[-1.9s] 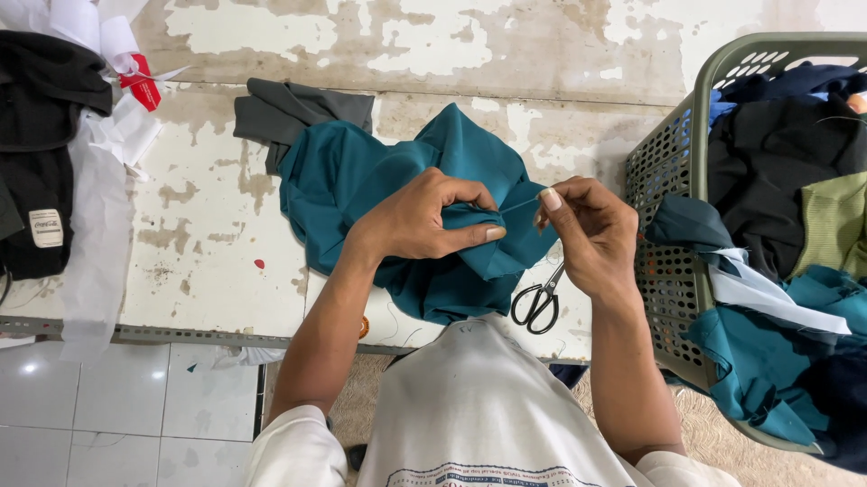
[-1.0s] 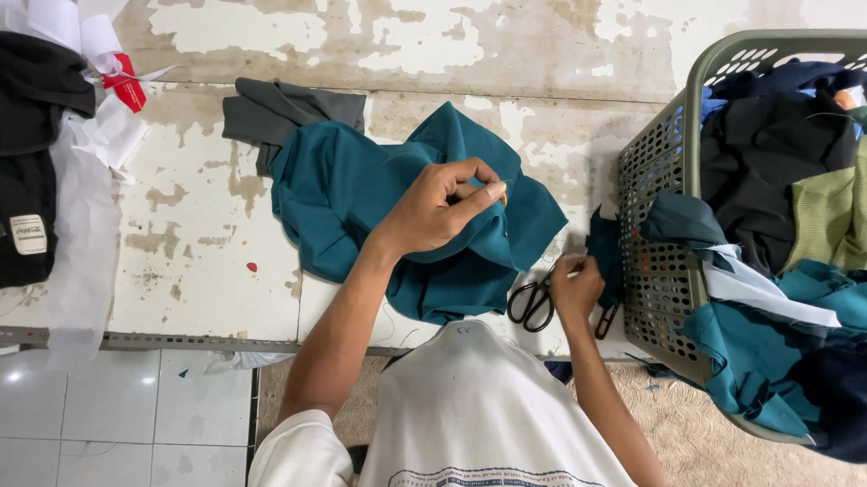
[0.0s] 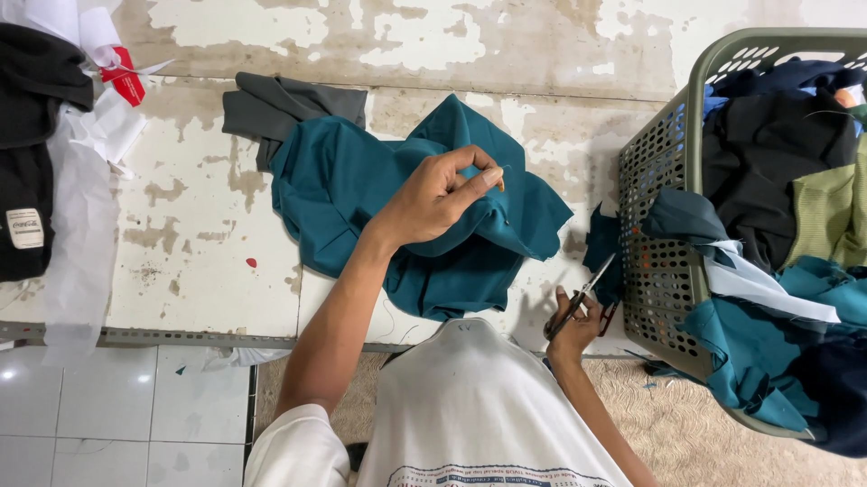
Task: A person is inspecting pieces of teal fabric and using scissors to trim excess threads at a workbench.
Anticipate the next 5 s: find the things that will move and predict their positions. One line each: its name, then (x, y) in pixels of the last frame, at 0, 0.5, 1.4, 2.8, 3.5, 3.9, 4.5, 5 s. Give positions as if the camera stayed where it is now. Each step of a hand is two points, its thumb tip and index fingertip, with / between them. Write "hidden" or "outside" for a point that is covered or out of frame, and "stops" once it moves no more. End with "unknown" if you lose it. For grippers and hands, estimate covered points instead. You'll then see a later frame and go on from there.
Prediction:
black-handled scissors: (577, 299) (557, 280) (544, 271) (544, 262) (548, 262) (541, 253) (541, 258) (520, 262)
left hand: (494, 173)/(500, 187) (497, 192)/(500, 207) (497, 196)/(499, 213) (498, 195)/(499, 212) (498, 193)/(495, 210) (440, 201)/(442, 216) (377, 389)/(373, 388) (471, 308)/(485, 289)
right hand: (554, 290)/(570, 295) (546, 293)/(544, 262) (529, 284)/(526, 254) (528, 280)/(526, 248) (533, 286)/(528, 249) (528, 272)/(526, 248) (524, 266)/(532, 254) (513, 279)/(523, 246)

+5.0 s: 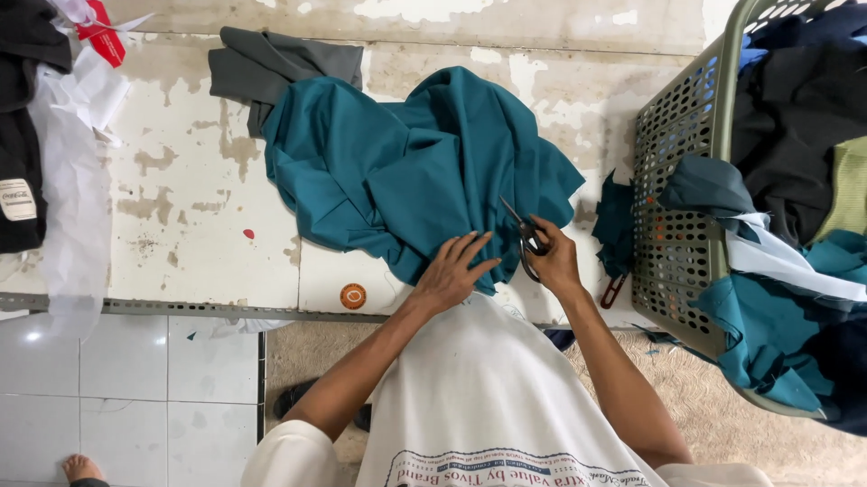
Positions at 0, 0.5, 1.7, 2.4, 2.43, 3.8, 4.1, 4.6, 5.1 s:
teal fabric piece: (417, 176) (423, 178) (419, 183) (414, 182) (414, 182) (402, 188) stops
black-handled scissors: (526, 235) (571, 210) (586, 207) (584, 199) (584, 199) (564, 197) (550, 198) (545, 191) (545, 190)
left hand: (475, 280)/(489, 262) (389, 195)/(391, 196) (430, 152)/(423, 119) (508, 180)/(512, 182) (507, 178)/(511, 180) (481, 132)/(476, 143) (482, 125)/(477, 136) stops
right hand: (518, 251)/(530, 217) (552, 212)/(573, 193) (559, 208)/(581, 187) (556, 200)/(578, 177) (557, 200)/(579, 177) (538, 209)/(561, 175) (533, 214)/(545, 180) stops

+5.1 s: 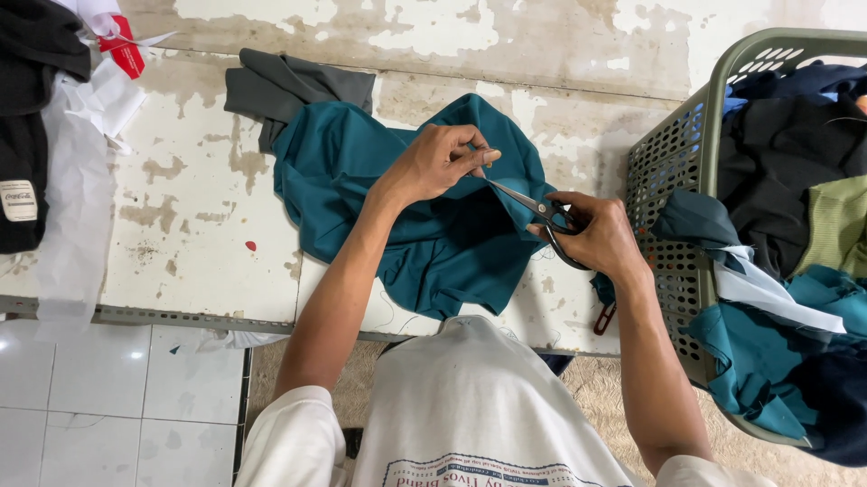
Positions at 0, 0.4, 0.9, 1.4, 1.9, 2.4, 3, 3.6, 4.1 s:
left hand: (496, 152)/(490, 163) (495, 151)/(490, 162) (496, 151)/(490, 161) (497, 149)/(491, 160) (497, 152)/(492, 161) (497, 150)/(491, 160) (497, 152)/(490, 161) (496, 149)/(492, 160) (447, 140)/(448, 151)
right hand: (538, 231)/(548, 202) (534, 230)/(545, 203) (530, 227)/(540, 202) (531, 224)/(540, 201) (525, 227)/(540, 203) (526, 225)/(543, 201) (527, 222)/(541, 196) (529, 215)/(542, 192) (522, 233)/(535, 202)

